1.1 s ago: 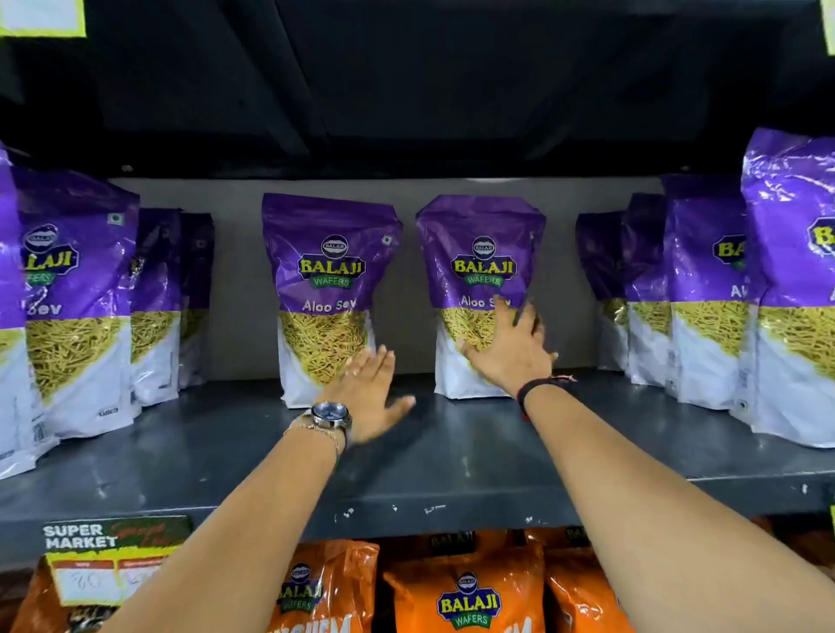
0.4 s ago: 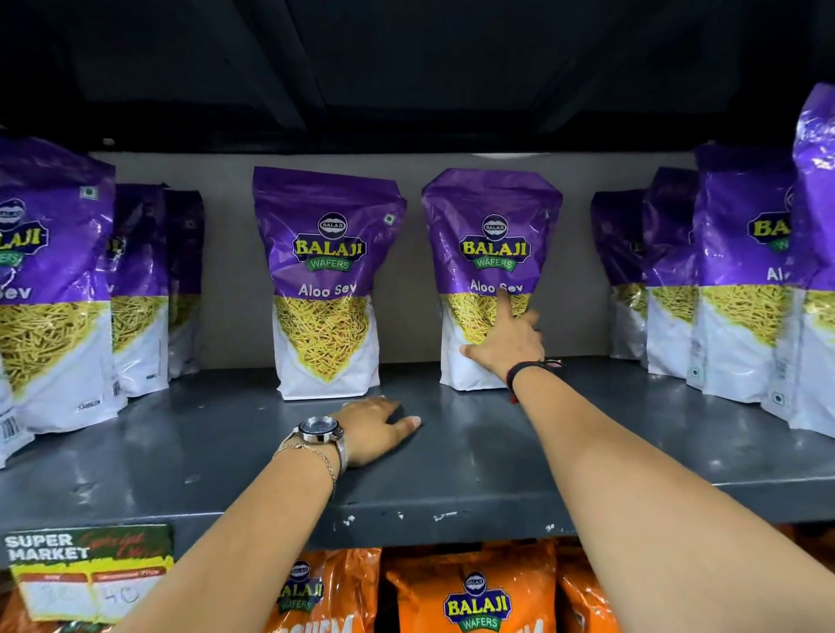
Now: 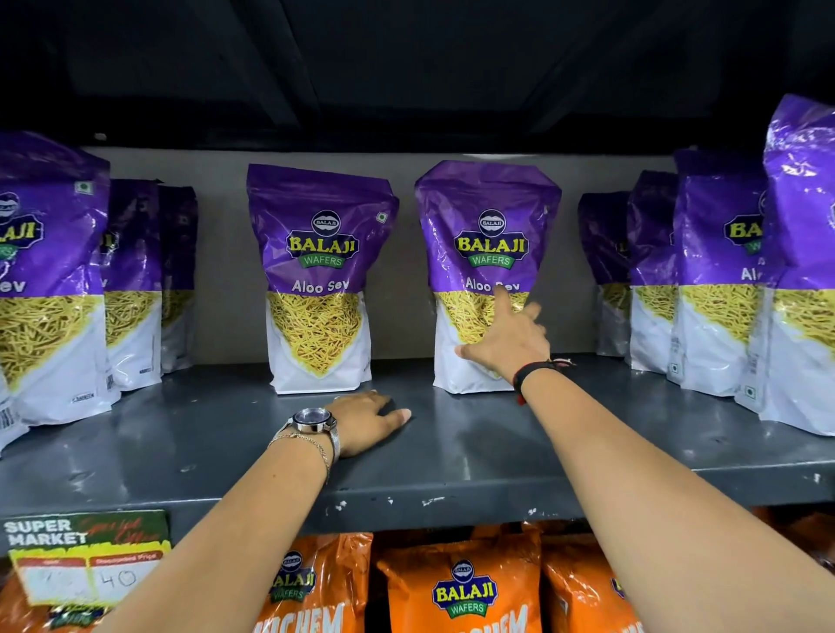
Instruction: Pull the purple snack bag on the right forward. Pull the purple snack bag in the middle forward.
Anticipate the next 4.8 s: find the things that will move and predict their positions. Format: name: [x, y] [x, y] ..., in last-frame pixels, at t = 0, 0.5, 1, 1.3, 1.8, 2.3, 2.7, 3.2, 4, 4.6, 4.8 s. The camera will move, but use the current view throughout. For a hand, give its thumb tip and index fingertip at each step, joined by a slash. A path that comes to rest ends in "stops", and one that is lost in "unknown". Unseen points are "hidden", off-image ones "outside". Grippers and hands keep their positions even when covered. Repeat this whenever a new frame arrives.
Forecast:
purple Balaji Aloo Sev bag: [488, 278] [506, 278] [530, 279] [538, 278] [545, 278] [556, 278] stops
purple Balaji Aloo Sev bag: [320, 279] [320, 279] [320, 279] [320, 279] [320, 279] [320, 279] [320, 279] [322, 279] [316, 280] [301, 281] [295, 281]
left hand: [410, 409]/[391, 394] [410, 410]/[392, 391] [411, 408]/[393, 399] [410, 408]/[394, 405] [412, 408]/[398, 399] [337, 424]/[329, 424] [219, 415]/[222, 408] stops
right hand: [458, 348]/[498, 287] [472, 361]/[521, 287] [493, 381]/[549, 289] [496, 386]/[557, 288] [497, 390]/[567, 283] [374, 328]/[408, 250] [246, 324]/[300, 254] [278, 340]/[327, 279] [253, 361]/[312, 270] [224, 378]/[299, 272] [214, 382]/[293, 271]

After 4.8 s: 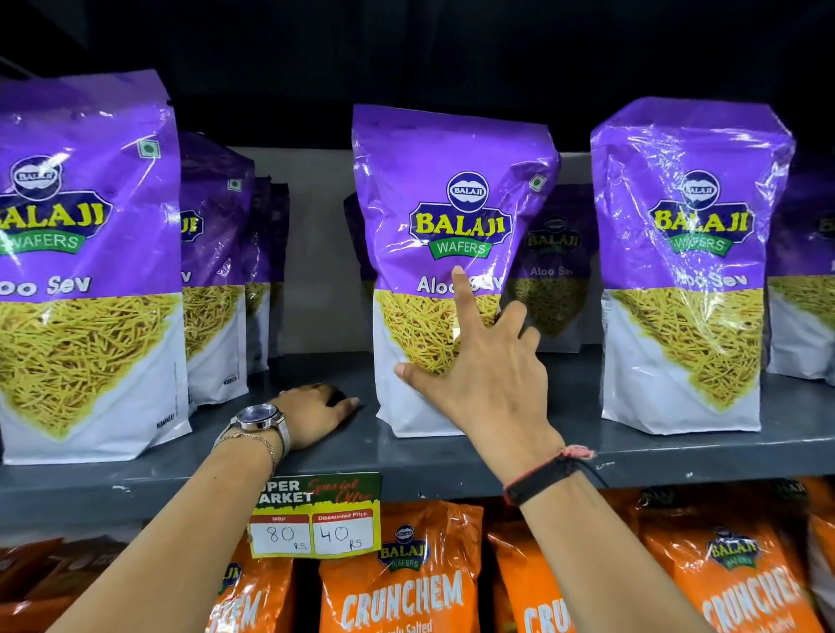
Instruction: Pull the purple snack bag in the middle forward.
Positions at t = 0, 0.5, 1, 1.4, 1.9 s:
right hand: [393, 362]/[460, 261] [392, 378]/[468, 260] [385, 389]/[479, 255] [398, 378]/[436, 278] [400, 365]/[437, 280]

